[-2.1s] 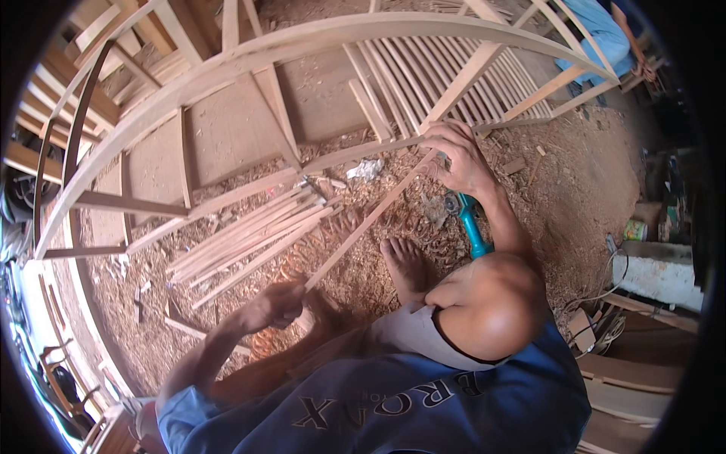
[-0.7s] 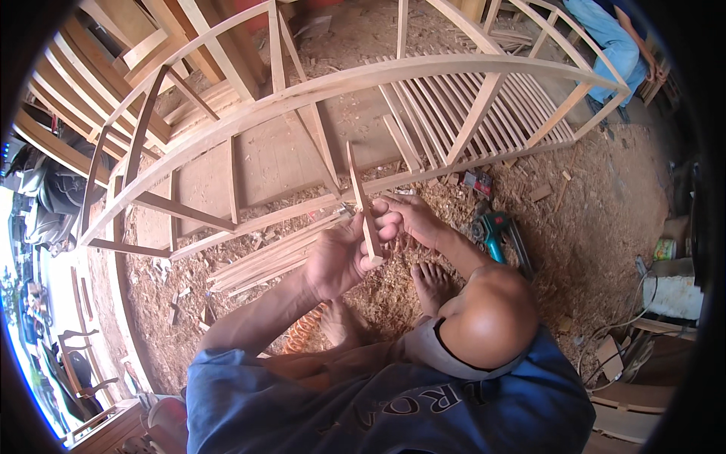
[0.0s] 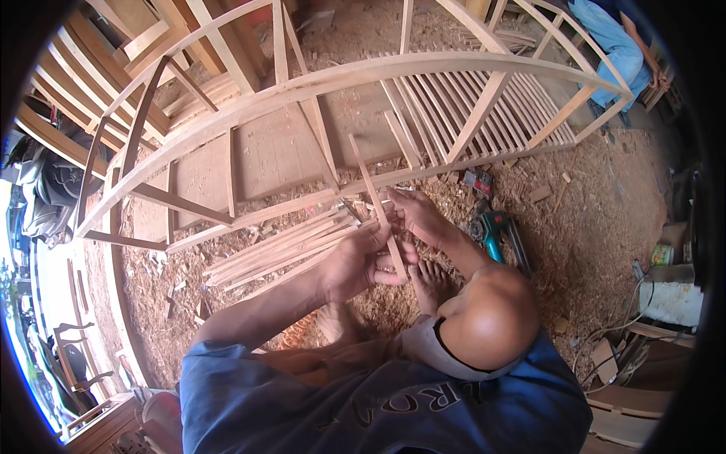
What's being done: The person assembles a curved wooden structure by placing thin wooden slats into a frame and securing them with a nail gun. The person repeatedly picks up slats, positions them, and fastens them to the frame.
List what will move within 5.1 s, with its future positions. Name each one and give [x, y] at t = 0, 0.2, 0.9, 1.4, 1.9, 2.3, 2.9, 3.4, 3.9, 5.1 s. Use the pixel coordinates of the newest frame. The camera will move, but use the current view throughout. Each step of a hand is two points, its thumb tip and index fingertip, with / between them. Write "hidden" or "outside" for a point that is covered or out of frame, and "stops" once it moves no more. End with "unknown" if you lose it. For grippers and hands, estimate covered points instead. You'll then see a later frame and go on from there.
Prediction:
teal pneumatic nail gun: [491, 230] [491, 230] [491, 230] [491, 230] [491, 230] [491, 230] [506, 219] [441, 155] [434, 156] [498, 221]
thin wooden slat: [378, 207] [391, 186] [393, 117] [394, 115] [396, 115] [397, 114] [392, 114] [371, 116] [364, 116] [379, 118]
left hand: [383, 225]/[404, 229] [405, 239]/[410, 242] [389, 139]/[387, 148] [394, 140]/[391, 147] [395, 139]/[392, 144] [397, 139]/[393, 144] [401, 138]/[394, 144] [405, 137]/[399, 143] [406, 136]/[401, 143] [410, 140]/[405, 146]
right hand: [390, 192]/[376, 197] [389, 188]/[376, 185] [445, 209]/[443, 200] [476, 263]/[473, 258] [487, 268]/[485, 263] [491, 259]/[505, 240] [503, 236]/[510, 239] [448, 178]/[456, 186] [441, 178]/[441, 177] [496, 244]/[501, 249]

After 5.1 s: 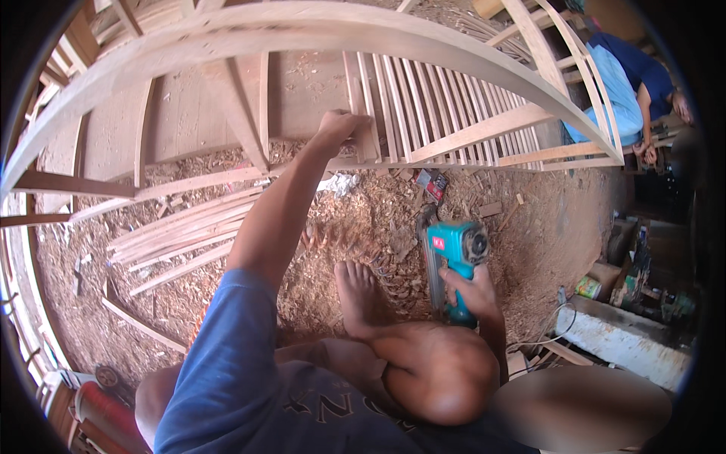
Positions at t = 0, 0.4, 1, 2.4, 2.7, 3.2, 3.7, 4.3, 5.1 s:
teal pneumatic nail gun: [457, 257] [444, 279] [429, 279] [424, 279] [423, 279] [421, 281] [420, 282] [418, 282] [425, 283]
thin wooden slat: [352, 98] [361, 88] [372, 99] stops
short wooden spacer block: [365, 127] [366, 114] [337, 110] [339, 120] [340, 120] [341, 115] [337, 111] [334, 114] [346, 119]
left hand: [369, 120]/[359, 123] [374, 120]/[368, 123] [353, 110]/[348, 118] [338, 135]/[334, 132] [342, 133]/[338, 131] [352, 117]/[357, 121] [350, 112]/[345, 111] [351, 113]/[347, 116] [304, 222]/[316, 221]
right hand: [444, 272]/[447, 276] [432, 294]/[437, 295] [417, 296]/[425, 294] [412, 296]/[421, 292] [412, 295]/[420, 291] [411, 297]/[418, 293] [410, 298]/[418, 291] [408, 298]/[418, 289] [414, 325]/[421, 316]

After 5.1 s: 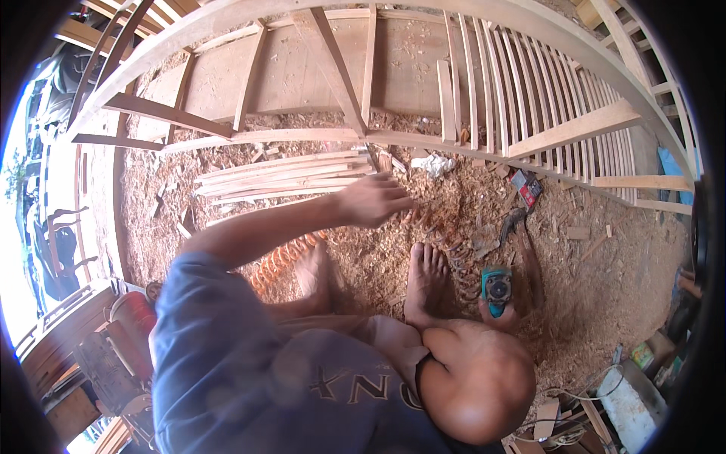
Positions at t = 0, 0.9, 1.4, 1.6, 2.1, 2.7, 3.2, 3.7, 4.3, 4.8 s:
teal pneumatic nail gun: [496, 291] [500, 288] [500, 288] [500, 288] [500, 288] [500, 288] [500, 288] [500, 288] [500, 264] [499, 265]
thin wooden slat: hidden [283, 188] [520, 238] [534, 244] [523, 229] [482, 194] [425, 83] [427, 78] stops
left hand: [392, 193]/[404, 194] [362, 186]/[374, 181] [409, 199]/[411, 196] [412, 190]/[411, 188] [404, 137]/[416, 150] [398, 82]/[407, 88] [435, 92]/[430, 102] [432, 77]/[419, 75] [438, 80]/[426, 79] [440, 80]/[430, 79]
right hand: [470, 330]/[481, 324] [458, 239]/[466, 209] [616, 274]/[619, 261] [625, 292]/[627, 279] [612, 293]/[601, 298] [548, 309]/[535, 312] [436, 187]/[428, 186] [462, 298]/[464, 289] [480, 296]/[480, 286] [475, 297]/[478, 286]

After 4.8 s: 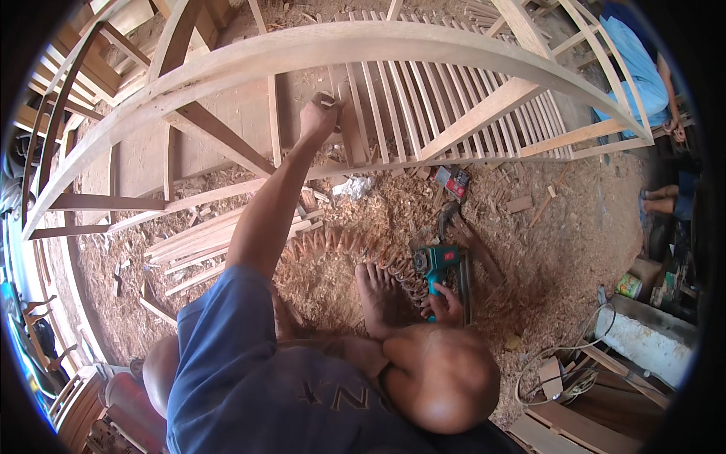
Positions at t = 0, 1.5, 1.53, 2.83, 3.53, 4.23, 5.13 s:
teal pneumatic nail gun: [437, 267] [447, 247] [440, 240] [402, 184] [447, 293] [474, 298] [442, 293]
thin wooden slat: [337, 102] [344, 112] [344, 111] [345, 103] [339, 93] [352, 99] [352, 99]
short wooden spacer block: [353, 125] [353, 125] [353, 125] [353, 125] [354, 119] [353, 117] [333, 127]
left hand: [343, 102]/[335, 104] [349, 103]/[341, 105] [350, 104]/[342, 106] [353, 102]/[344, 102] [361, 105]/[364, 110] [366, 119]/[355, 112] [336, 115]/[336, 124]
right hand: [432, 296]/[432, 285] [453, 271]/[455, 270] [449, 265]/[450, 265] [414, 208]/[418, 212] [382, 374]/[384, 357] [378, 372]/[394, 359] [376, 370]/[389, 354]

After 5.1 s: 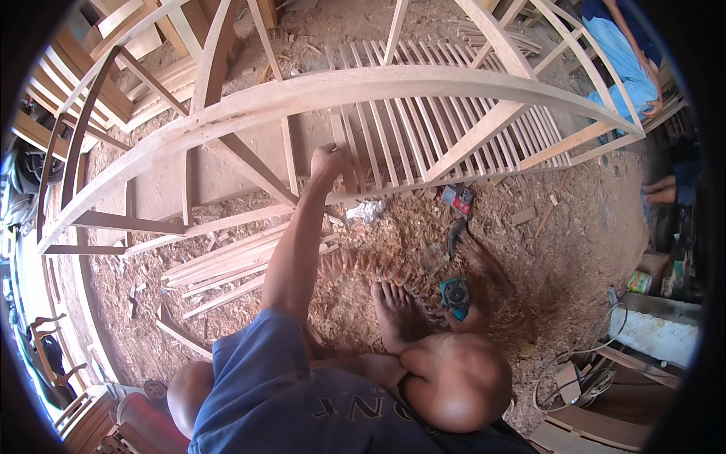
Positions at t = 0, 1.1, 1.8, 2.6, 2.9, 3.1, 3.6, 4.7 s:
teal pneumatic nail gun: [455, 297] [431, 296] [423, 311] [414, 328] stops
left hand: [345, 143]/[345, 151] [249, 298]/[247, 291] [325, 308]/[323, 299] [219, 277]/[223, 268] [219, 280]/[220, 271] [214, 285]/[213, 278] [208, 289]/[203, 281] [202, 292]/[207, 277]
right hand: [398, 374]/[409, 359] [412, 368]/[407, 360] [321, 246]/[323, 238] [333, 256]/[339, 254] [335, 252]/[337, 243] [343, 247]/[342, 237] [338, 256]/[341, 243] [340, 258]/[345, 249]

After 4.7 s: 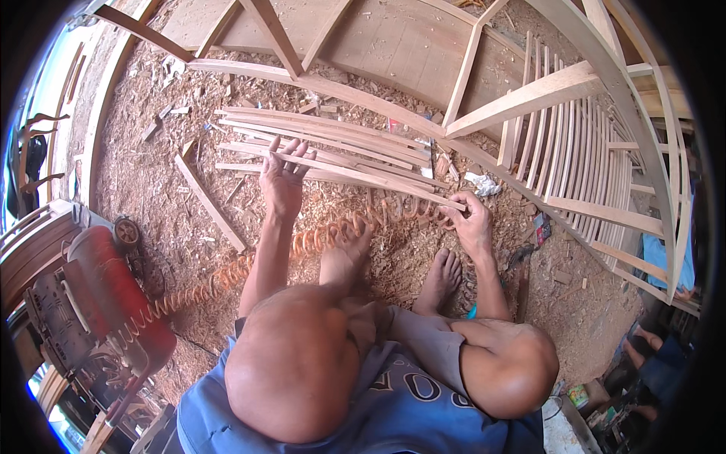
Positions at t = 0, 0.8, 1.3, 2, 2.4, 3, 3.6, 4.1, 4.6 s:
teal pneumatic nail gun: [471, 312] [471, 312] [471, 312] [471, 312] [471, 312] [502, 296] [560, 307] [589, 318] [555, 302]
thin wooden slat: [346, 173] [379, 195] [515, 265] [508, 113] [491, 101] [495, 104] stops
left hand: [267, 151]/[278, 137] [303, 156]/[320, 155] [470, 282]/[467, 277] [501, 118]/[491, 117] [491, 112]/[483, 112] [496, 121]/[484, 118] stops
right hand: [443, 209]/[451, 204] [471, 236]/[464, 230] [543, 362]/[538, 356] [506, 148]/[491, 143] [484, 280]/[478, 272] [479, 314]/[487, 308] [509, 325]/[510, 337] [528, 312]/[531, 333] [475, 341]/[490, 336]

